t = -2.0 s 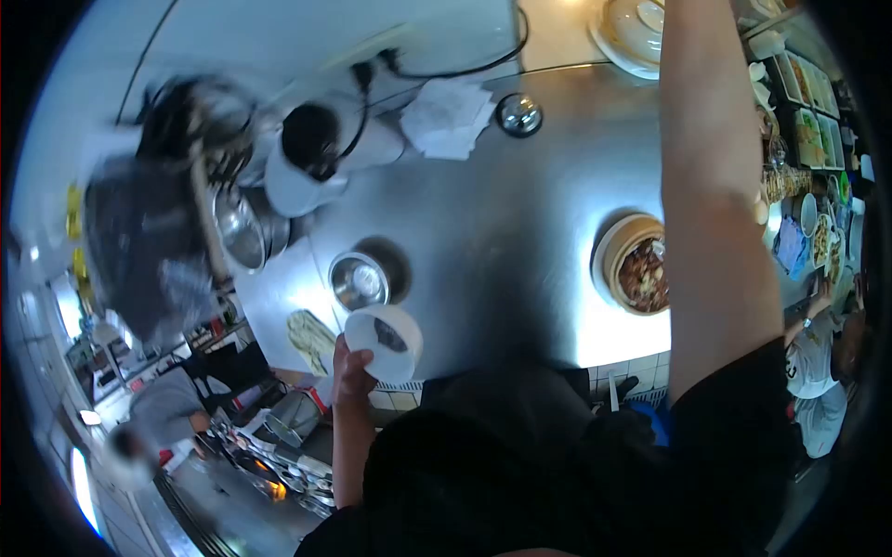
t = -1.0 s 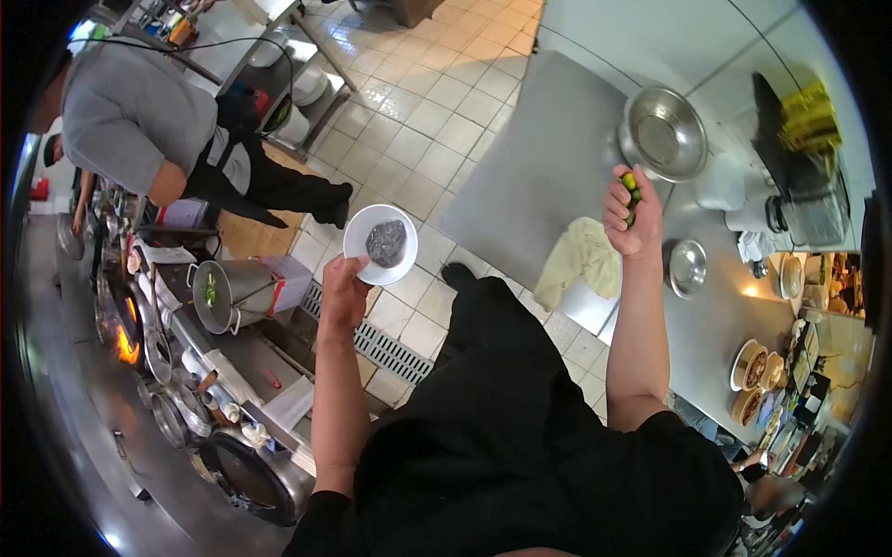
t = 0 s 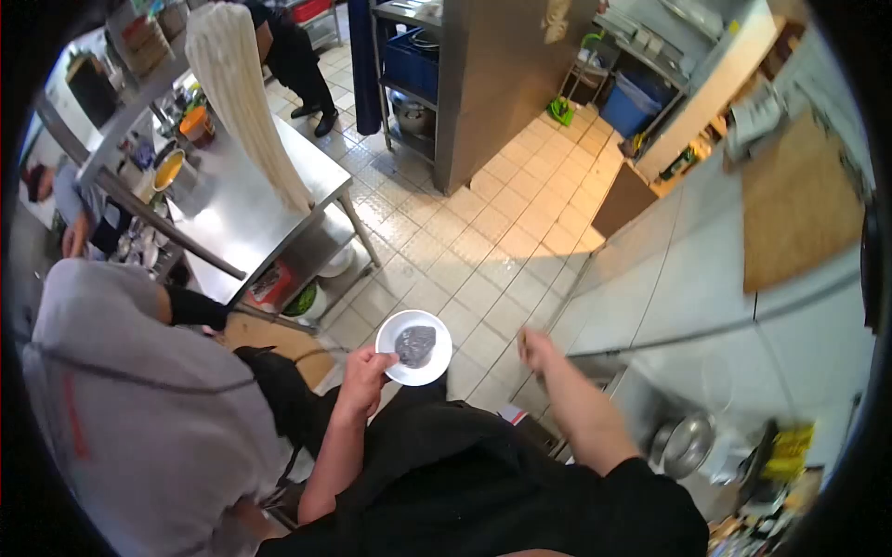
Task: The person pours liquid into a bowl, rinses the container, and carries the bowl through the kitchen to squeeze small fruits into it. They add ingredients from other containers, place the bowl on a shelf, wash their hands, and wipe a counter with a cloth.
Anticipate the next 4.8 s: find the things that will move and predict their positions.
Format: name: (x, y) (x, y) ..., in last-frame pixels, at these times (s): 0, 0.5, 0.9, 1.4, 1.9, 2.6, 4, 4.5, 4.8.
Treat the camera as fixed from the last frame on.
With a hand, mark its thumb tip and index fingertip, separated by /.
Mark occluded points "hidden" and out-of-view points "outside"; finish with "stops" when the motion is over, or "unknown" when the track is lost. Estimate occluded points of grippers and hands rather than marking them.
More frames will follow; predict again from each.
small white bowl: (414, 347) (377, 152) (349, 105) (280, 96) (266, 70) (232, 54) (200, 62) stops
handful of small green citrus fruits: hidden hidden hidden (441, 89) (341, 53) (325, 45) (214, 29) (197, 42) (196, 53)
left hand: (391, 354)/(398, 349) (362, 166)/(367, 168) (340, 116)/(347, 119) (277, 105)/(281, 108) (263, 79)/(266, 82) (228, 61)/(230, 62) (187, 68)/(189, 74) (192, 55)/(195, 55) (193, 59)/(195, 59)
right hand: (521, 324)/(518, 333) (553, 292)/(551, 299) (474, 119)/(475, 122) (434, 81)/(433, 87) (334, 51)/(335, 54) (321, 43)/(320, 46) (211, 29)/(209, 34) (194, 43)/(193, 47) (195, 51)/(195, 56)

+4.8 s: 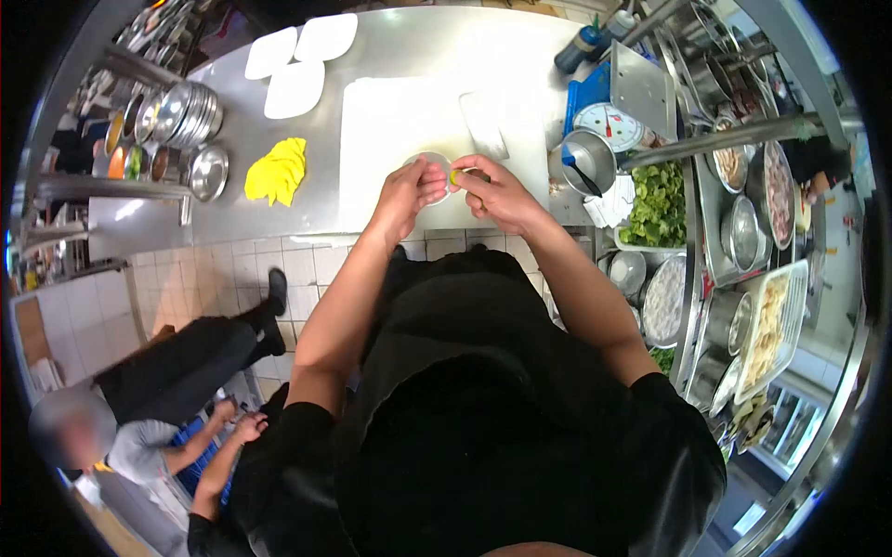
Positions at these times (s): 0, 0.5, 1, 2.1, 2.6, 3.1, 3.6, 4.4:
handful of small green citrus fruits: (464, 175) (435, 173) (432, 173) (432, 173) (433, 173) (518, 177) (536, 200) (465, 194)
left hand: (419, 153)/(437, 165) (424, 153)/(438, 160) (426, 155)/(435, 160) (424, 152)/(435, 156) (424, 147)/(441, 156) (418, 143)/(441, 156) (428, 127)/(448, 146) (424, 151)/(446, 166)
right hand: (460, 174)/(451, 166) (427, 174)/(435, 167) (425, 171)/(428, 166) (418, 173)/(418, 165) (426, 175)/(428, 164) (510, 170)/(521, 169) (533, 167)/(532, 183) (463, 166)/(445, 172)

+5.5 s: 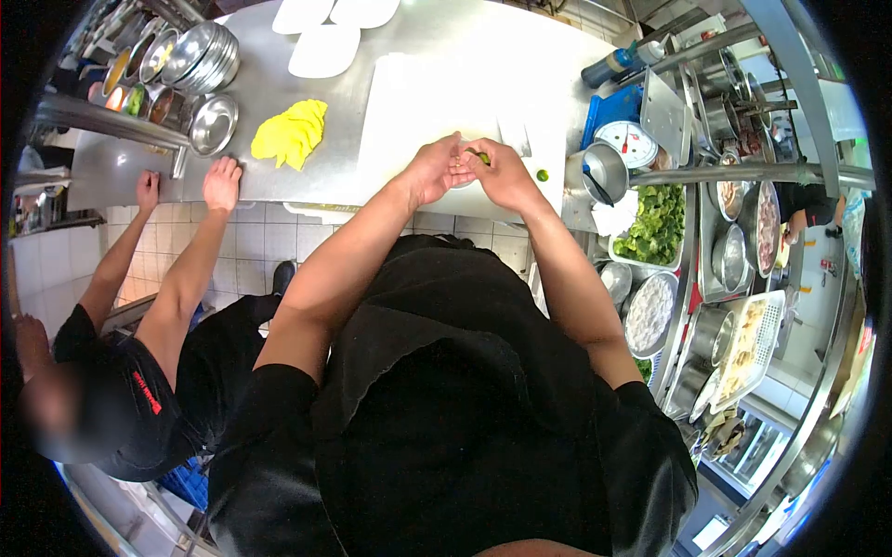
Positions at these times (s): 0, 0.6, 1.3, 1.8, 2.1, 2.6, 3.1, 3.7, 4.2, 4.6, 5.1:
handful of small green citrus fruits: (481, 157) hidden hidden (487, 153) (528, 169) (563, 209) (529, 175) (500, 158) (507, 172) (499, 169) (498, 170)
left hand: (457, 131)/(472, 146) (464, 142)/(472, 147) (465, 144)/(477, 148) (464, 140)/(478, 147) (462, 130)/(479, 147) (466, 127)/(483, 144) (474, 129)/(486, 147) (468, 115)/(480, 130) (473, 128)/(487, 146) (466, 130)/(481, 145) (465, 135)/(479, 150)
right hand: (467, 150)/(462, 149) (464, 156)/(468, 156) (463, 150)/(471, 154) (487, 129)/(478, 148) (543, 145)/(530, 155) (571, 192)/(562, 183) (534, 159)/(518, 153) (503, 143)/(491, 149) (509, 150)/(495, 148) (498, 148)/(485, 147) (500, 150)/(483, 150)

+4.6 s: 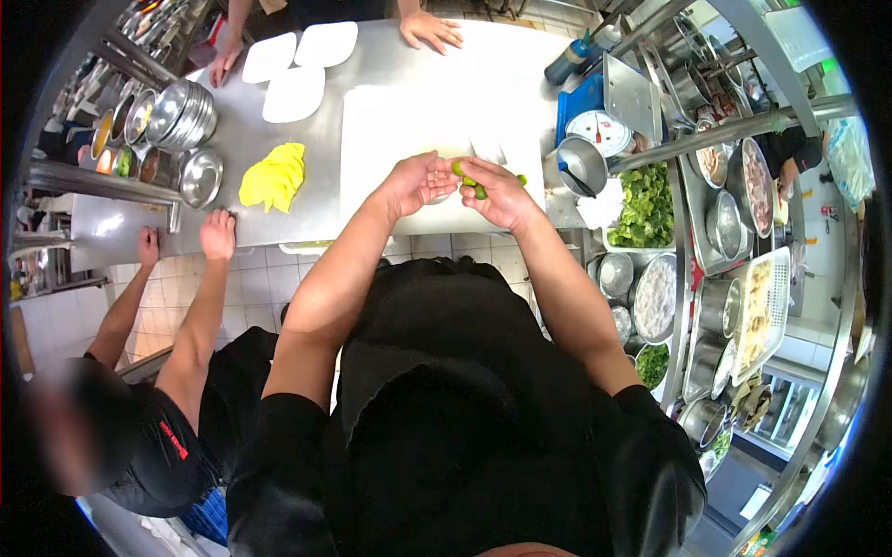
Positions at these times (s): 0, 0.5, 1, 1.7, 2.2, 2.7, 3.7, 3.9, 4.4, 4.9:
handful of small green citrus fruits: (470, 181) (469, 182) (490, 167) (469, 184) (463, 183) hidden hidden hidden hidden hidden
right hand: (465, 161)/(453, 162) (467, 163)/(452, 166) (485, 147)/(470, 146) (463, 161)/(457, 165) (461, 159)/(445, 164) (446, 166)/(445, 172) (447, 185)/(441, 175) (444, 184)/(440, 176) (435, 181)/(436, 174) (437, 174)/(442, 170)

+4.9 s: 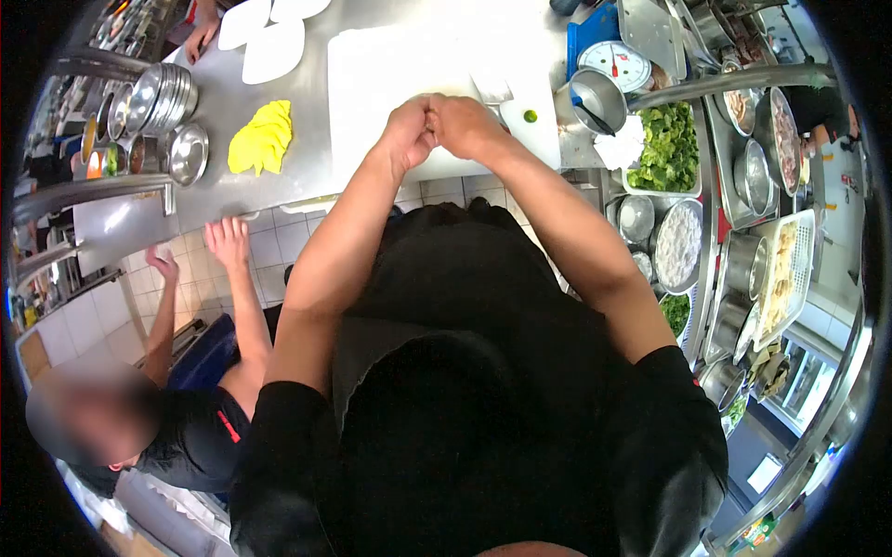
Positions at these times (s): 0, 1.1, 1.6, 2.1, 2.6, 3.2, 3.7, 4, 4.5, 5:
handful of small green citrus fruits: hidden (444, 108) (493, 116) (501, 128) (490, 131) (451, 114) (440, 115) stops
right hand: (432, 114)/(439, 109) (440, 92)/(440, 102) (499, 95)/(496, 96) (503, 106)/(488, 104) (493, 102)/(472, 111) (451, 102)/(445, 115) (429, 117)/(436, 112) stops

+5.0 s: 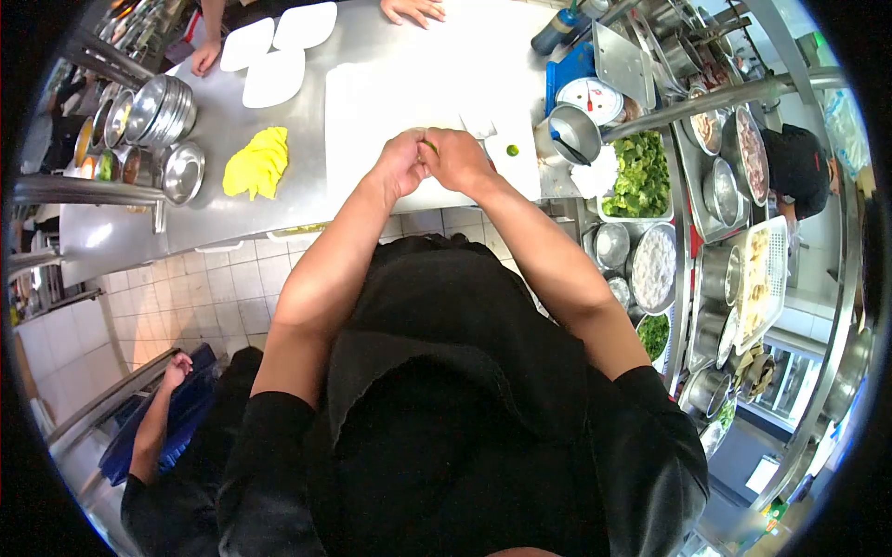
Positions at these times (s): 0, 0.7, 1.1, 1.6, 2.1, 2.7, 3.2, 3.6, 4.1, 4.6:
small white bowl: (424, 156) (424, 156) (424, 156) (424, 156) (424, 156) (424, 156) (424, 156) (424, 156) (406, 159) (356, 263)
handful of small green citrus fruits: (431, 146) (461, 139) (493, 154) (527, 173) (606, 203) (693, 245) hidden hidden hidden hidden
left hand: (427, 132)/(440, 134) (421, 125)/(436, 130) (414, 123)/(430, 132) (434, 119)/(440, 131) (566, 205)/(566, 195) (638, 272)/(663, 253) (381, 276)/(385, 266) (361, 322)/(352, 317) (332, 280)/(315, 267) (345, 286)/(352, 283)
right hand: (425, 145)/(429, 141) (447, 129)/(448, 135) (514, 146)/(522, 136) (530, 153)/(520, 155) (563, 167)/(547, 158) (709, 233)/(709, 224) (791, 151)/(781, 136) (513, 178)/(512, 173) (428, 157)/(435, 158) (370, 245)/(372, 239)

